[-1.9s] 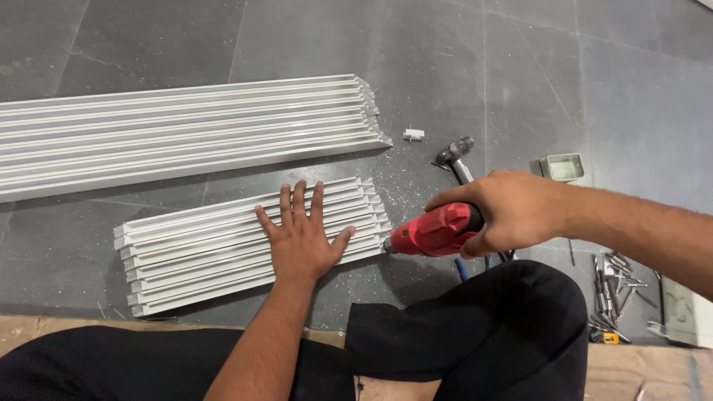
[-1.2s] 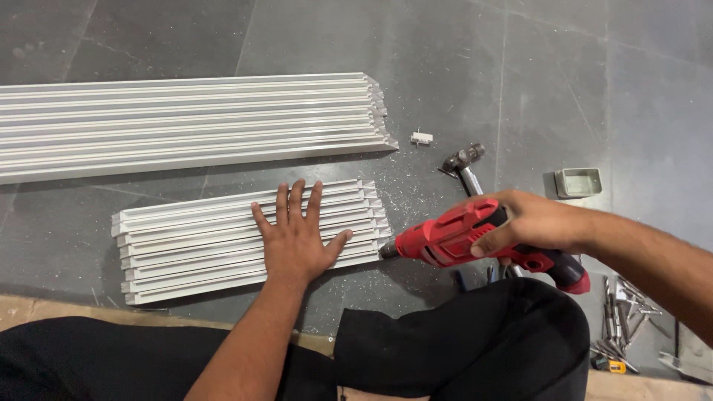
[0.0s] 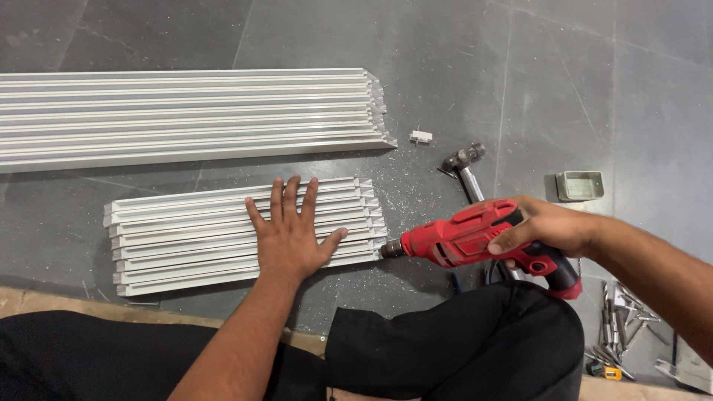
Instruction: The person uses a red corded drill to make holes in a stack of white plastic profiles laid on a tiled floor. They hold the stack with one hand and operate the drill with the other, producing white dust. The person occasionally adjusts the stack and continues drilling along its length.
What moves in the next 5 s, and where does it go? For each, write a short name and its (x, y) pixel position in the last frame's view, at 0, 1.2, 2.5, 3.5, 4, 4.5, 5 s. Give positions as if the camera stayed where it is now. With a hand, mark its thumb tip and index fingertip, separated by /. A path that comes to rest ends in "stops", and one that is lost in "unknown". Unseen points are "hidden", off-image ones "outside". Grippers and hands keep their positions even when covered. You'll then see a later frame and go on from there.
red corded drill: (470, 234) (478, 237) (365, 335) (445, 229) (419, 222) (403, 204) (394, 213)
stack of short white plastic profiles: (245, 236) (245, 236) (234, 233) (229, 218) stops
left hand: (343, 230)/(311, 182) (341, 233)/(310, 181) (336, 227)/(300, 174) (333, 202)/(292, 152) stops
right hand: (490, 248)/(466, 223) (510, 256)/(477, 224) (407, 386)/(361, 318) (451, 274)/(457, 202) (426, 260)/(427, 188) (422, 241)/(417, 180) (398, 251)/(400, 182)

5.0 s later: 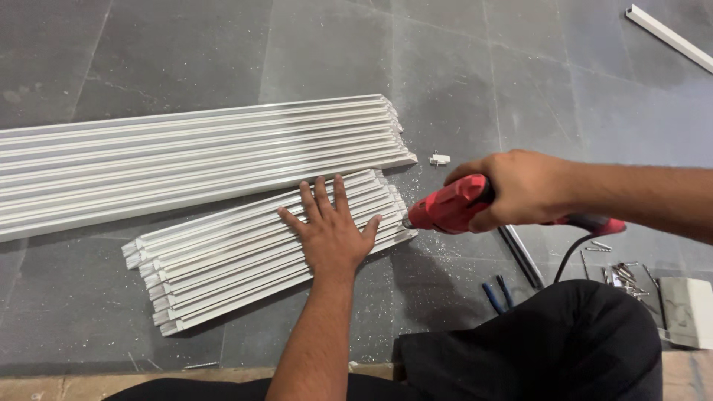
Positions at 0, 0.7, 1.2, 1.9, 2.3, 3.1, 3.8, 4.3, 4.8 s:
red corded drill: (455, 206) (440, 221) (476, 192) (488, 203) (486, 190) (464, 193) (453, 191) (455, 190) (436, 199)
right hand: (471, 234)/(449, 183) (474, 233)/(431, 204) (501, 208)/(468, 180) (517, 205)/(488, 192) (507, 214)/(475, 168) (488, 220)/(458, 171) (473, 215)/(453, 168) (479, 217)/(456, 169) (471, 220)/(436, 186)

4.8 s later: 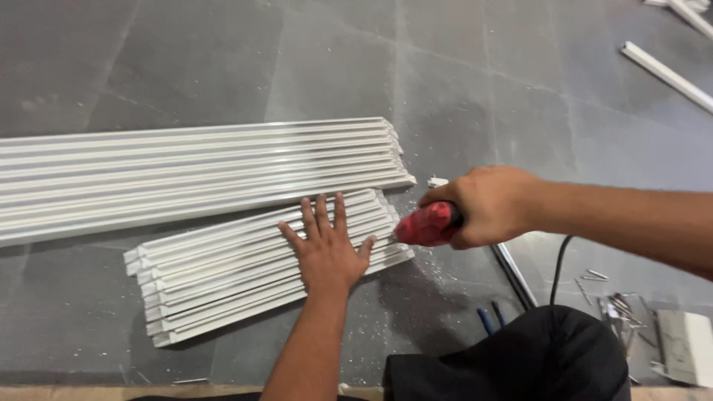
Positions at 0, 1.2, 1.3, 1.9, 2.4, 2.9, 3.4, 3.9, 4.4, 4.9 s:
red corded drill: (432, 224) (486, 225) (485, 221) (457, 215) (450, 212) (439, 205) (432, 204) (411, 213) (465, 203) (466, 219)
left hand: (372, 236)/(337, 194) (368, 237)/(328, 195) (368, 236)/(326, 194) (367, 234)/(327, 191) (368, 234)/(328, 189) (368, 234)/(330, 190) (368, 232)/(329, 190) (366, 233)/(328, 189) (368, 236)/(326, 193) (363, 240)/(322, 195)
right hand: (465, 246)/(433, 210) (510, 238)/(483, 211) (510, 242)/(484, 203) (472, 239)/(458, 195) (466, 234)/(448, 192) (453, 225)/(442, 188) (451, 227)/(439, 186) (441, 233)/(417, 203) (485, 214)/(460, 196) (487, 218)/(463, 218)

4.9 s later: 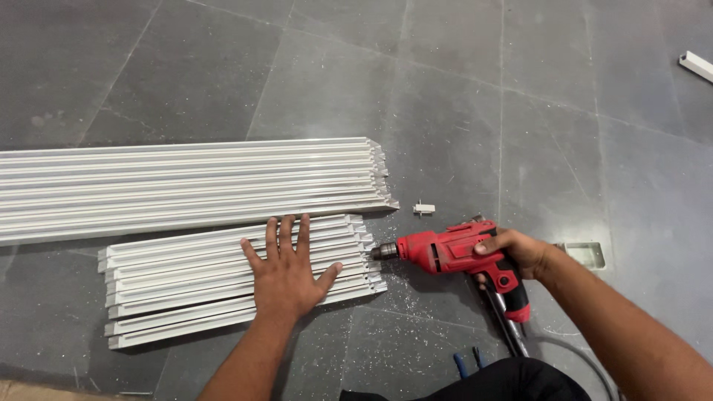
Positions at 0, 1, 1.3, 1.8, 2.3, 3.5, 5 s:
red corded drill: (459, 250) (485, 294) (527, 275) (501, 263) (429, 320) (510, 317) (423, 264)
left hand: (339, 264)/(303, 215) (324, 255)/(297, 212) (264, 305)/(239, 262) (261, 308)/(252, 275) (253, 360)/(240, 330) outside/(16, 363) (355, 310)/(357, 250)
right hand: (479, 250)/(458, 248) (494, 314)/(493, 285) (562, 299)/(523, 271) (495, 296)/(475, 267) (436, 378)/(456, 305) (504, 376)/(502, 316) (424, 296)/(427, 228)

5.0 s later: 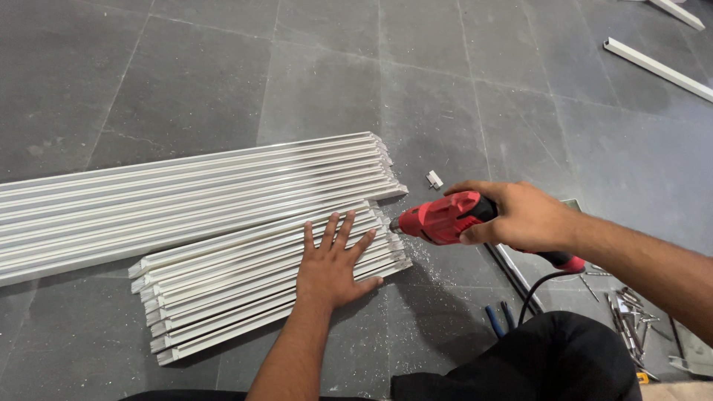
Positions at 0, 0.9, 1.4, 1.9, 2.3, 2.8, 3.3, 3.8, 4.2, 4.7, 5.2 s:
red corded drill: (448, 218) (420, 201) (417, 208) (424, 217) (422, 219) (414, 216) (407, 216) (401, 213) (405, 213) (419, 206) (458, 204)
left hand: (383, 282)/(373, 232) (369, 290)/(372, 230) (368, 291)/(369, 232) (367, 292)/(371, 232) (369, 291)/(370, 232) (366, 291)/(370, 232) (367, 289)/(370, 231) (366, 288)/(368, 230) (366, 290)/(368, 231) (363, 290)/(365, 233) (365, 296)/(366, 236)
right hand: (456, 242)/(444, 191) (425, 216)/(425, 191) (422, 225)/(423, 195) (433, 241)/(429, 190) (432, 243)/(428, 198) (430, 242)/(419, 200) (427, 237)/(410, 206) (422, 227)/(403, 206) (436, 229)/(404, 202) (450, 227)/(414, 190) (483, 215)/(458, 190)

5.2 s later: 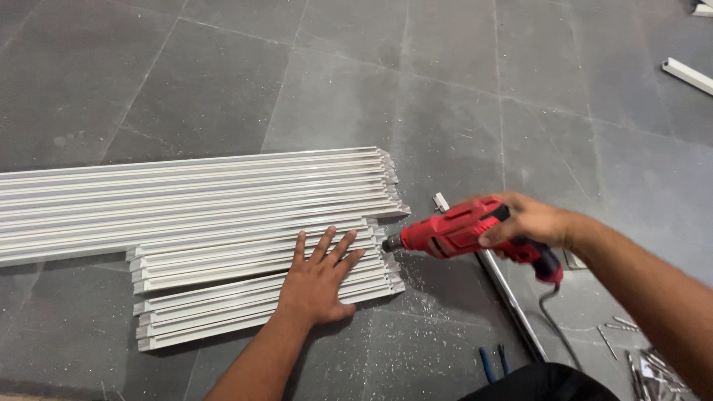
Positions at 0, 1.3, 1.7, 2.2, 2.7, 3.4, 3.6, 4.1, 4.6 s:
red corded drill: (459, 228) (425, 227) (419, 226) (408, 220) (399, 214) (380, 228) (374, 232) (411, 211) (455, 226)
left hand: (352, 314)/(361, 251) (351, 311)/(348, 240) stops
right hand: (483, 245)/(463, 213) (437, 254)/(431, 206) (432, 253)/(427, 204) (418, 242)/(412, 206) (407, 233)/(409, 206) (399, 246)/(390, 224) (397, 249)/(383, 224) (427, 229)/(415, 201) (476, 235)/(462, 219)

